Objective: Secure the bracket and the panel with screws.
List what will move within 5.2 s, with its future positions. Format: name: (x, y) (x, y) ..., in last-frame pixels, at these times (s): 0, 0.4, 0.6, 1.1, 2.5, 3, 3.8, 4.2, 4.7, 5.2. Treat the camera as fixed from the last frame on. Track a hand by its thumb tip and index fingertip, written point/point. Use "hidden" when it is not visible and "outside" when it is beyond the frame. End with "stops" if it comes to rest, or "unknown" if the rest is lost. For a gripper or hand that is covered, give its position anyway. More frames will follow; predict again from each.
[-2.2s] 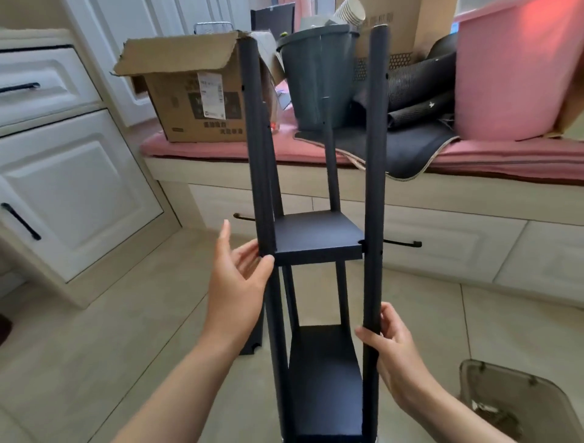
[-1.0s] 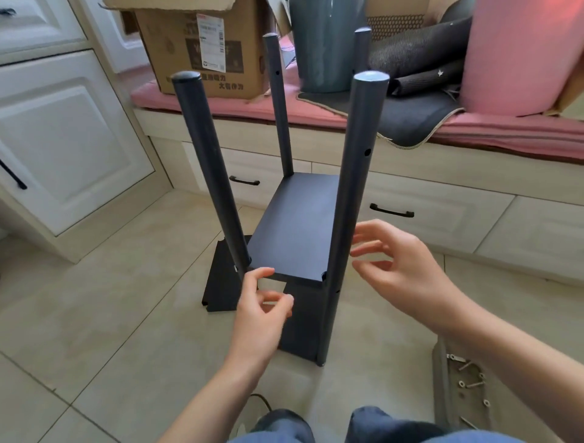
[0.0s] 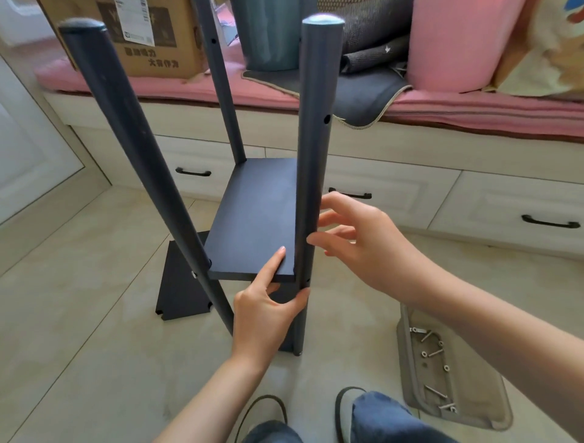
black metal shelf rack: (260, 219) (267, 220) (274, 222) (280, 224) (272, 224) (269, 222) stops
translucent plastic hardware box: (452, 370) (452, 370) (452, 370) (435, 352) (391, 351) stops
silver screw: hidden hidden hidden hidden (351, 284) (325, 285) (320, 284) (314, 289) (325, 282) (323, 282)
left hand: (307, 294)/(285, 249) (312, 293)/(287, 247) (319, 291)/(291, 244) (323, 291)/(294, 246) (317, 287)/(291, 244) (308, 283)/(287, 241) (296, 285)/(286, 241) (291, 287)/(287, 242) (260, 275)/(260, 292) (297, 275)/(313, 273)
right hand: (307, 234)/(302, 215) (353, 271)/(352, 262) (403, 319)/(402, 313) (394, 340)/(389, 341) (353, 292)/(350, 297) (329, 288)/(326, 296) (323, 279)/(321, 288) (319, 290)/(322, 284) (328, 288)/(330, 284) (323, 288)/(326, 285)

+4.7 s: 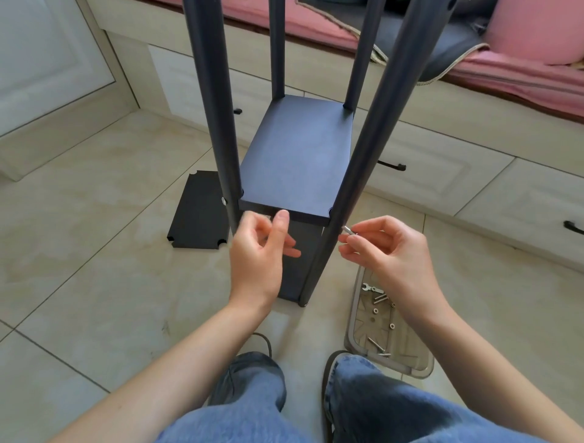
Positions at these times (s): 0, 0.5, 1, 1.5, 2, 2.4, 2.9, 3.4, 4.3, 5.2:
black metal shelf rack: (297, 157) (297, 157) (297, 158) (297, 157) (297, 156) (296, 157) (297, 157) (288, 160) (270, 160) (289, 168)
silver screw: (347, 230) (346, 230) (345, 229) (341, 229) (339, 229) (339, 230) (345, 229) (327, 233) (270, 247) (274, 255)
left hand: (281, 209)/(277, 227) (320, 217)/(335, 221) (321, 210)/(333, 219) (324, 212)/(331, 217) (324, 210)/(331, 215) (323, 210)/(329, 215) (321, 212)/(332, 216) (303, 216)/(315, 221) (280, 254)/(283, 203) (283, 259)/(304, 199)
right hand: (349, 237)/(352, 234) (343, 237)/(349, 233) (342, 231)/(352, 234) (339, 230)/(347, 232) (337, 226)/(349, 232) (339, 230)/(346, 233) (347, 231)/(350, 229) (327, 231)/(336, 178) (273, 241)/(276, 194) (294, 214)/(290, 214)

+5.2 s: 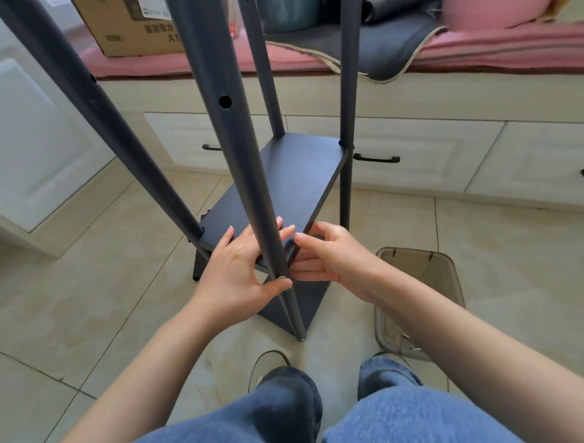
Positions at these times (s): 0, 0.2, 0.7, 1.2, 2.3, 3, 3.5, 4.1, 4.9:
black metal shelf rack: (278, 196) (281, 194) (286, 197) (301, 187) (293, 188) (265, 185) (211, 202) (179, 261) (190, 288)
silver screw: (282, 278) (283, 276) (284, 277) (293, 268) (294, 267) (242, 262) (201, 257) hidden hidden
small silver nut: (405, 307) (405, 307) (405, 307) hidden hidden hidden hidden hidden (221, 312)
left hand: (292, 279)/(296, 221) (292, 276)/(297, 227) (292, 279)/(301, 230) (306, 274)/(313, 227) (306, 266)/(308, 221) (284, 258)/(282, 212) (210, 264)/(204, 223) (190, 322)/(180, 294) (198, 353)/(198, 330)
right hand: (293, 235)/(291, 236) (325, 248)/(319, 257) (423, 309)/(419, 310) (410, 305)/(413, 306) (330, 264)/(332, 272) (284, 252)/(285, 262) (258, 254)/(265, 261) (234, 281)/(239, 285) (220, 313)/(224, 310)

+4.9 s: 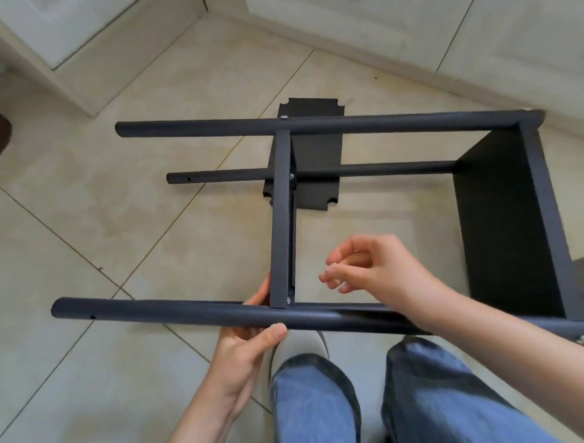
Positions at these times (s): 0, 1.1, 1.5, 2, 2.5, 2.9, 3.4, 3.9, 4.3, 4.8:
right hand: (326, 272)/(333, 269) (278, 301)/(284, 299) (278, 299)/(283, 305) (277, 304)/(284, 304) (278, 303)/(278, 309) (275, 304)/(288, 309) (277, 301)/(288, 310) (278, 305)/(278, 309) (268, 306)/(281, 315) (274, 306)/(288, 313)

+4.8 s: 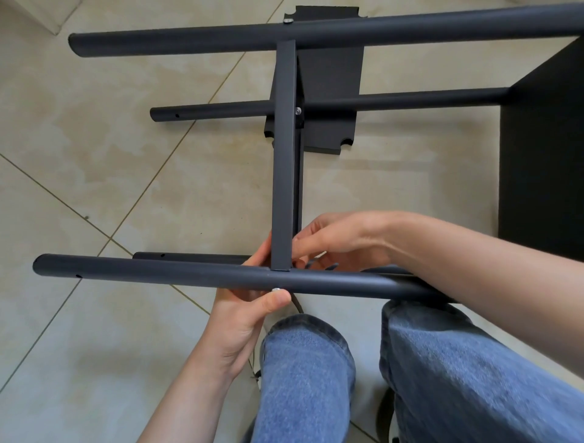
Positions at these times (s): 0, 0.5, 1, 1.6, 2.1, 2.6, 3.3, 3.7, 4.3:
left hand: (301, 292)/(285, 234) (307, 297)/(287, 242) (292, 290)/(234, 284) (281, 291)/(262, 258) (282, 286)/(264, 262) (281, 280)/(282, 217) (284, 288)/(297, 245) stops
right hand: (278, 261)/(295, 269) (282, 261)/(296, 270) (287, 256)/(290, 266) (283, 257)/(287, 266) (284, 257)/(283, 265) (286, 259)/(293, 270) (283, 258)/(289, 268) (289, 263)/(301, 270) (281, 262)/(296, 270)

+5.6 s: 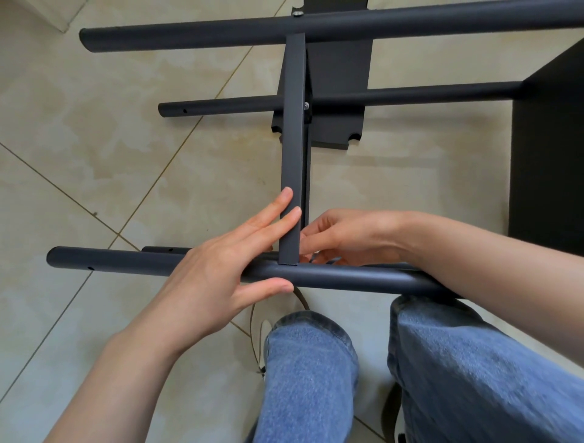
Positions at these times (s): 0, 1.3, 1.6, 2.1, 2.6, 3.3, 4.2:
right hand: (289, 254)/(291, 265) (288, 249)/(291, 261) (285, 254)/(292, 268) (295, 254)/(288, 253) (297, 253)/(285, 252) (292, 256)/(316, 266) (293, 255)/(300, 262)

